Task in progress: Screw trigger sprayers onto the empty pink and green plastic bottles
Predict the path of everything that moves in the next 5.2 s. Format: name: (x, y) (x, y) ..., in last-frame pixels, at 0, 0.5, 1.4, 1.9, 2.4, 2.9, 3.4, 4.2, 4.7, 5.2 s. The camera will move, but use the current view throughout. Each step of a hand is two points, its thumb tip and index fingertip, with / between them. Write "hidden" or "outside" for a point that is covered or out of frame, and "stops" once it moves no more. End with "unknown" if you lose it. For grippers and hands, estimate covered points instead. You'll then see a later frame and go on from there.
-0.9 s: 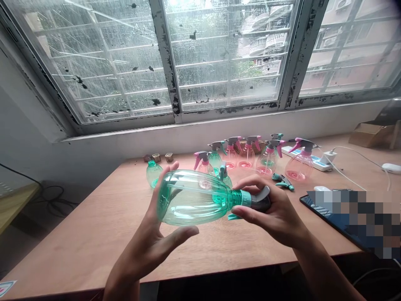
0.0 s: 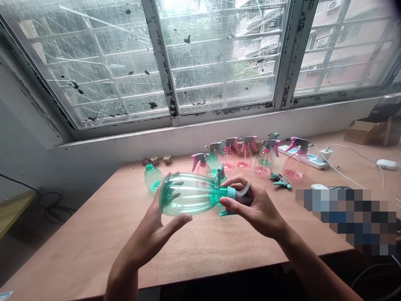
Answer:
gray and teal trigger sprayer: (243, 196) (254, 198) (255, 199) (254, 200) (252, 200) (250, 199) (248, 196) (249, 196) (251, 195) (251, 198)
left hand: (187, 210)/(173, 172) (191, 224)/(159, 170) (188, 222)/(166, 173) (181, 220)/(163, 171) (182, 218)/(165, 171) (178, 212)/(177, 179) (183, 206)/(186, 182) (182, 208)/(186, 183) (186, 216)/(162, 172) (190, 222)/(162, 173)
right hand: (221, 202)/(222, 190) (228, 209)/(229, 194) (229, 211)/(230, 194) (227, 212)/(229, 196) (227, 212)/(229, 196) (226, 210)/(227, 195) (225, 202)/(227, 192) (227, 203)/(228, 192) (228, 201)/(229, 191) (228, 206)/(228, 194)

